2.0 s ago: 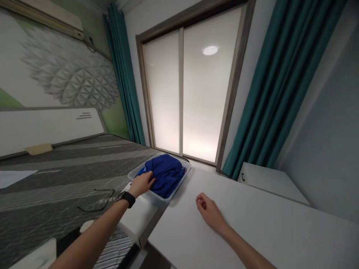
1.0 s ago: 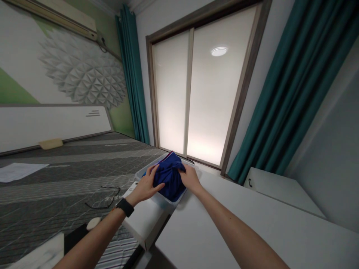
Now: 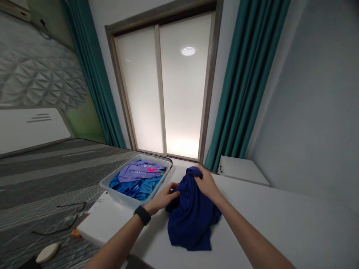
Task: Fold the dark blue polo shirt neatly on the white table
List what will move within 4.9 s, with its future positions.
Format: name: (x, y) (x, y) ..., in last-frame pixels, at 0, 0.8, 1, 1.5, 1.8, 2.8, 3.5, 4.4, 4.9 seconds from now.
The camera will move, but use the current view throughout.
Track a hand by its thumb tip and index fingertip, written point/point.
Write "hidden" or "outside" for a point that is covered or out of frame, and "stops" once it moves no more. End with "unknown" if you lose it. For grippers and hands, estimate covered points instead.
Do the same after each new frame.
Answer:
dark blue polo shirt: (192, 211) (210, 220) (215, 219) (218, 220) (218, 220) (221, 223) (217, 226) (217, 220) (224, 148)
left hand: (181, 192)/(182, 188) (210, 199)/(207, 185) (213, 198)/(212, 185) (208, 198)/(215, 195) (207, 192)/(210, 197) (214, 199)/(212, 191) (214, 207)/(212, 195) (209, 189)/(210, 196) (210, 144)/(214, 139)
right hand: (195, 174)/(190, 169) (221, 213)/(214, 205) (223, 202)/(220, 198) (243, 195)/(241, 189) (242, 195)/(238, 189) (245, 199)/(237, 195) (235, 206)/(234, 209) (238, 195)/(233, 199) (253, 143)/(247, 139)

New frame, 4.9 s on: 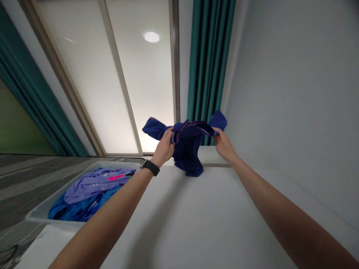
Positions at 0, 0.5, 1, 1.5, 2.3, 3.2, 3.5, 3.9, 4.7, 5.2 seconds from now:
dark blue polo shirt: (187, 142) (190, 185) (190, 187) (192, 186) (191, 191) (194, 201) (193, 200) (195, 206) (195, 209) (197, 209)
left hand: (173, 140)/(177, 134) (169, 206)/(175, 201) (169, 205)/(178, 200) (173, 196)/(172, 200) (169, 213)/(181, 209) (182, 220)/(188, 205) (193, 229)/(191, 205) (195, 251)/(194, 217) (201, 234)/(199, 209) (200, 226)/(197, 203)
right hand: (212, 134)/(208, 130) (212, 207)/(200, 199) (212, 207)/(199, 193) (209, 196)/(209, 206) (216, 212)/(201, 206) (214, 216)/(202, 210) (196, 223)/(192, 205) (197, 240)/(193, 215) (206, 208)/(204, 195) (210, 210)/(211, 195)

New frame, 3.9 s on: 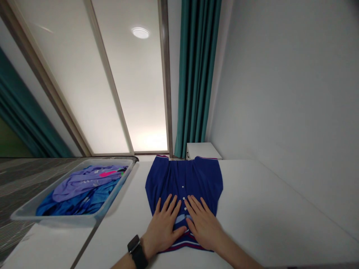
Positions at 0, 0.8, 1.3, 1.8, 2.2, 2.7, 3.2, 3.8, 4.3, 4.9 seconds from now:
dark blue polo shirt: (185, 193) (185, 196) (187, 196) (186, 197) (185, 197) (189, 195) (188, 196) (186, 194) (189, 194) (188, 201)
left hand: (185, 229)/(184, 202) (190, 215)/(188, 195) (189, 209)/(187, 191) (176, 181)/(174, 172) (177, 181)/(176, 173) (173, 179)/(169, 170) (168, 176)/(167, 168) (153, 174)/(147, 168) (165, 174)/(161, 167) (157, 185)/(153, 175)
right hand: (186, 220)/(183, 201) (195, 195)/(193, 184) (199, 196)/(200, 184) (199, 195)/(200, 184) (193, 174)/(192, 166) (209, 173)/(213, 167) (207, 175)/(210, 169) (211, 175)/(213, 169) (215, 174)/(220, 168) (214, 184)/(215, 176)

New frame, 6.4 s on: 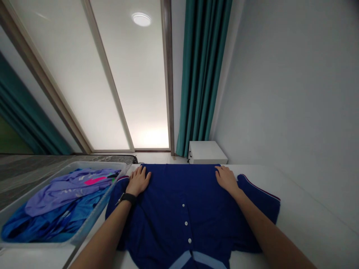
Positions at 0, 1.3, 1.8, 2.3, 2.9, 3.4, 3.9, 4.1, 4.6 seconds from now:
dark blue polo shirt: (185, 211) (186, 211) (188, 209) (187, 207) (186, 204) (187, 204) (189, 206) (189, 210) (189, 218)
left hand: (149, 173)/(145, 168) (142, 170)/(140, 167) (146, 159)/(146, 162) (145, 162)/(147, 160) (137, 166)/(140, 164) (151, 173)/(153, 169) (152, 179)/(151, 169) (151, 183)/(150, 173) (148, 194)/(149, 181)
right hand: (217, 172)/(216, 168) (222, 169)/(221, 166) (222, 169)/(220, 167) (227, 164)/(224, 162) (229, 166)/(226, 162) (225, 169)/(225, 166) (218, 179)/(216, 171) (220, 184)/(219, 174) (223, 195)/(222, 183)

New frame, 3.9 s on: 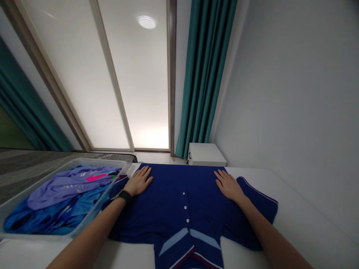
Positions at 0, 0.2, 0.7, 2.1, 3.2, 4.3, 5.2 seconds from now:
dark blue polo shirt: (187, 206) (187, 210) (186, 218) (183, 218) (183, 215) (181, 211) (183, 215)
left hand: (152, 178)/(151, 169) (151, 182)/(150, 172) (148, 192)/(149, 180) (151, 184)/(151, 173) (159, 176)/(155, 167) unknown
right hand: (216, 181)/(215, 172) (218, 185)/(217, 176) (221, 197)/(221, 184) (190, 189)/(192, 178) (178, 181)/(180, 174) (166, 186)/(165, 178) (175, 185)/(176, 175)

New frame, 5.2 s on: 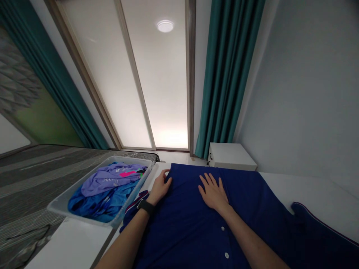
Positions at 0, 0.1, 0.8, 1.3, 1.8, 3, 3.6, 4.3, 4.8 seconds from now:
dark blue polo shirt: (210, 220) (211, 220) (217, 226) (213, 180) (211, 187) (213, 203) (211, 202) stops
left hand: (171, 179)/(170, 171) (170, 180)/(169, 173) (173, 185)/(167, 191) (166, 168)/(164, 169) (166, 180)/(168, 182) (167, 165)/(164, 162) (166, 164)/(168, 165) (165, 163)/(166, 163) (176, 165)/(175, 160)
right hand: (199, 186)/(200, 176) (201, 187)/(202, 177) (276, 206)/(280, 210) (278, 177)/(267, 169) (285, 195)/(273, 195) (257, 177)/(261, 174) (267, 178)/(264, 174) (264, 168)/(260, 164) (240, 173)/(240, 168)

